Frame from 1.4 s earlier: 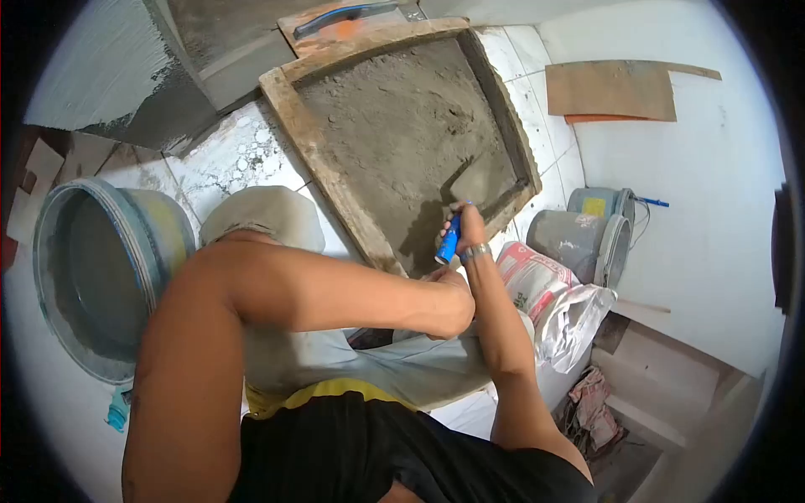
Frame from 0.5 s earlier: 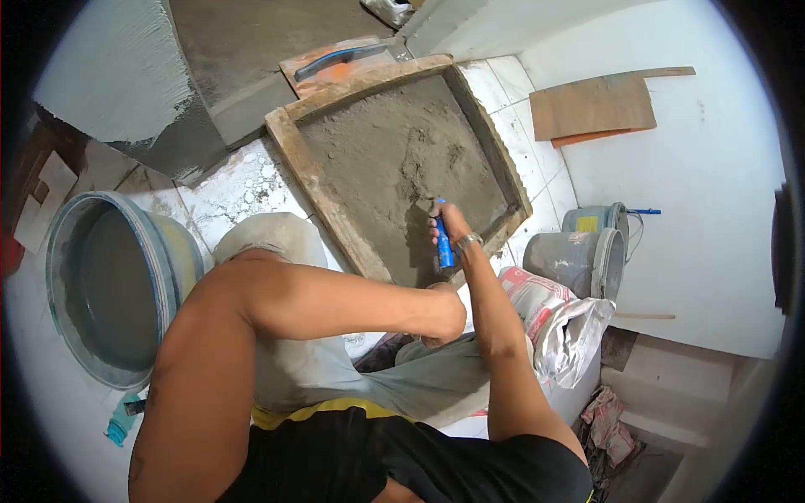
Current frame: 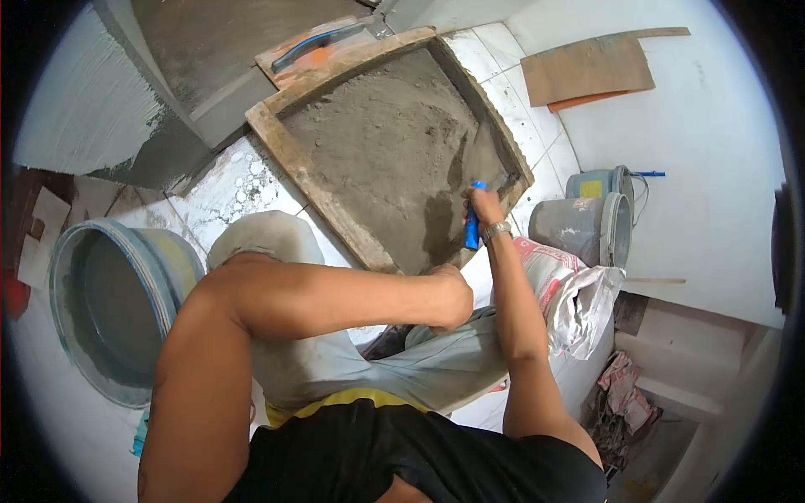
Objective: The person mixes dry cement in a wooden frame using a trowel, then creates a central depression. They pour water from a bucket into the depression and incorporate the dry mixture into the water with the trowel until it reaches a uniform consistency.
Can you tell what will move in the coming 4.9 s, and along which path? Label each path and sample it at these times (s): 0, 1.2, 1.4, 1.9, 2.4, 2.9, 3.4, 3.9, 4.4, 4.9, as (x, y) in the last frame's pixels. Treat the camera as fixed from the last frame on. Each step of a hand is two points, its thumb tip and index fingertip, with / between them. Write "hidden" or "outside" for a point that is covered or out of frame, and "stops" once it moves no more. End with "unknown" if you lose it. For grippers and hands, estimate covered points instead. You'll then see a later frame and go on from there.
blue-handled trowel: (478, 184) (464, 161) (524, 123) (502, 165) (495, 150) (490, 127) (493, 150) (472, 173) (497, 154) (488, 150)
left hand: (426, 322)/(432, 313) (430, 316)/(437, 309) (434, 321)/(441, 313) (435, 320)/(436, 317) (412, 279)/(412, 267) (430, 286)/(422, 271) (402, 317)/(391, 306) (403, 347)/(395, 336) (395, 341)/(379, 333) (396, 337)/(384, 327)
right hand: (466, 191)/(465, 195) (461, 180)/(469, 174) (502, 150)/(515, 147) (495, 181)/(501, 181) (491, 163)/(497, 165) (490, 145)/(495, 143) (492, 170)/(498, 168) (462, 176)/(464, 183) (491, 162)/(499, 163) (485, 169)/(494, 163)

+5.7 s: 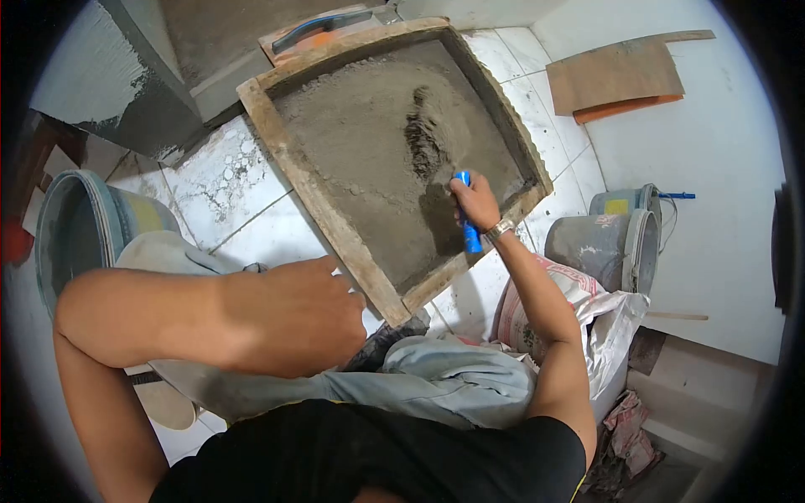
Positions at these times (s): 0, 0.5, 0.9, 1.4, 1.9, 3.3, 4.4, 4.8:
blue-handled trowel: (460, 176) (482, 157) (498, 159) (456, 177) (490, 166) (487, 96) (456, 148) (485, 101)
left hand: (316, 346)/(312, 332) (317, 347)/(312, 329) (330, 338)/(320, 320) (329, 340)/(323, 322) (309, 345)/(302, 334) (344, 351)/(343, 329) (355, 342)/(335, 321) (342, 339)/(325, 318)
right hand: (451, 186)/(454, 190) (484, 164)/(495, 164) (497, 176)/(508, 175) (449, 181)/(452, 191) (479, 178)/(483, 184) (490, 111)/(499, 110) (452, 157)/(466, 156) (497, 124)/(501, 110)

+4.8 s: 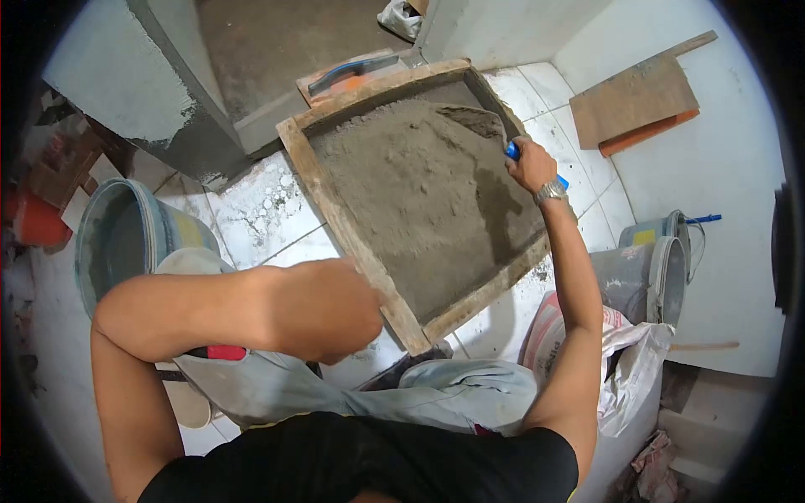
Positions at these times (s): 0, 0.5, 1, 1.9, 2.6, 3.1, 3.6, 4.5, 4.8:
blue-handled trowel: (501, 138) (469, 119) (519, 159) (518, 208) (473, 168) (420, 171) (470, 207) (429, 167) (469, 187)
left hand: (348, 345)/(336, 327) (352, 366)/(348, 357) (349, 360)/(342, 343) (328, 362)/(326, 348) (348, 377)/(346, 370) (374, 383)/(380, 379) (356, 377)/(368, 374) (358, 367)/(370, 362) (342, 372)/(353, 368)
right hand: (513, 160)/(517, 146) (479, 132)/(481, 124) (525, 182)/(529, 162) (511, 220)/(522, 223) (483, 196)/(498, 186) (450, 181)/(453, 177) (497, 216)/(498, 209) (451, 181)/(460, 174) (480, 207)/(497, 207)

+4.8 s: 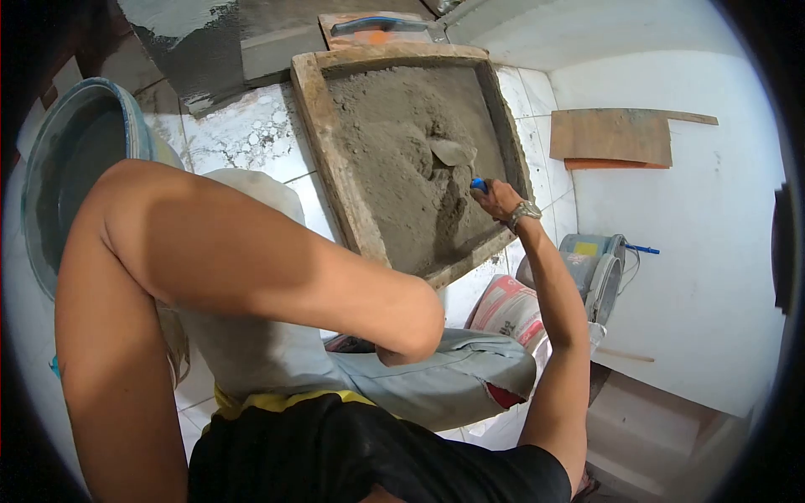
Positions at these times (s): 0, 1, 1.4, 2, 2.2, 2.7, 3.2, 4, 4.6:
blue-handled trowel: (469, 172) (464, 204) (487, 195) (477, 117) (482, 110) (464, 171) (414, 148) (484, 192) (490, 179)
left hand: (374, 341)/(379, 335) (383, 342)/(385, 336) (378, 358)/(383, 356) (382, 394)/(389, 388) (387, 383)/(392, 378) (381, 372)/(384, 368) (387, 380)/(392, 373) (376, 363)/(377, 358) (377, 367)/(380, 361)
right hand: (476, 193)/(488, 196) (489, 221)/(491, 211) (510, 197)/(507, 185) (485, 96)/(491, 99) (496, 93)/(498, 91) (465, 170)/(462, 187) (407, 145)/(406, 156) (508, 211)/(510, 205) (519, 202)/(508, 185)

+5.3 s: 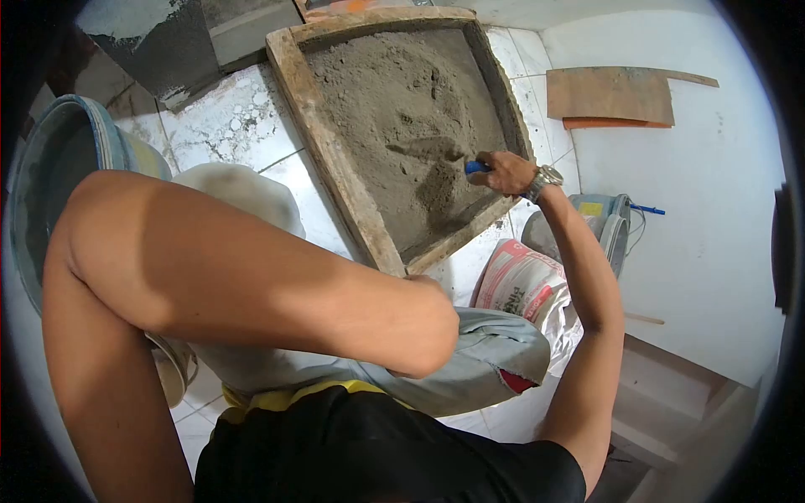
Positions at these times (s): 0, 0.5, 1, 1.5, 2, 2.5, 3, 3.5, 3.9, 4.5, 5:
blue-handled trowel: (458, 158) (486, 106) (462, 72) (458, 94) (443, 105) (462, 131) (500, 150) (500, 126) (455, 109) (513, 123) (495, 128)
left hand: (379, 344)/(386, 342) (389, 359)/(394, 353) (390, 370)/(395, 362) (387, 365)/(394, 357) (385, 357)/(386, 351) (383, 361)/(385, 354) (389, 346)/(381, 336) (392, 339)/(387, 332) (407, 338)/(402, 332) (404, 328)/(395, 314) (399, 279)/(382, 260)
right hand: (476, 176)/(486, 171) (511, 116)/(515, 107) (478, 69)/(481, 72) (473, 112)/(479, 118) (447, 123)/(461, 138) (484, 161)/(489, 155) (530, 165)/(527, 164) (523, 145)/(526, 139) (479, 129)/(485, 122) (505, 134)/(514, 140) (487, 146)/(496, 145)

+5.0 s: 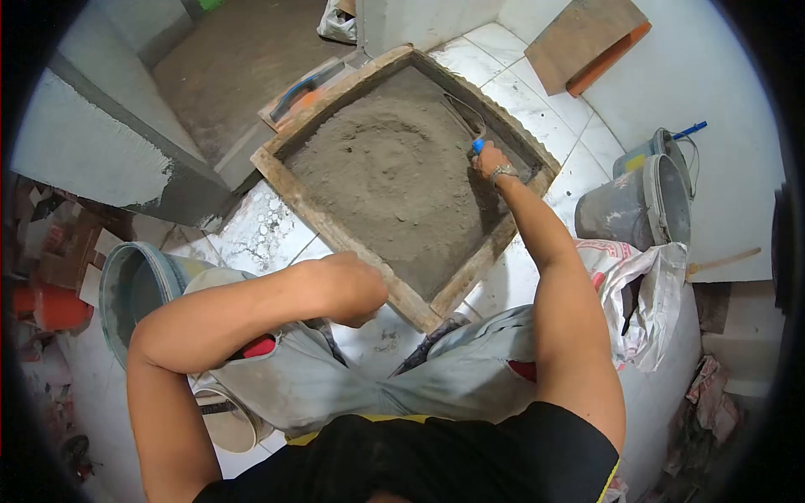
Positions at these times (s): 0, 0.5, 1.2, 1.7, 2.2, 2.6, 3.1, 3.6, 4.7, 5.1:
blue-handled trowel: (475, 137) (484, 131) (487, 122) (487, 119) (482, 115) (480, 116) (488, 116) (486, 116) (476, 115) (491, 114)
small blue plastic scoop: hidden hidden hidden hidden hidden (149, 314) (110, 233) (386, 152) (389, 118) (109, 232)
left hand: (366, 316)/(352, 303) (400, 457)/(537, 438) (126, 271)/(125, 259) (185, 334)/(195, 329) (181, 316)/(190, 316) (145, 307)/(146, 295) (86, 226)/(108, 196) (403, 117)/(402, 132) (414, 99)/(403, 108) (99, 215)/(103, 213)
right hand: (476, 158)/(488, 153) (498, 144)/(505, 137) (494, 72)/(508, 79) (501, 76)/(508, 77) (485, 68)/(490, 69) (483, 63)/(486, 63) (496, 71)/(497, 74) (478, 67)/(477, 65) (461, 62)/(462, 61) (491, 66)/(493, 62)

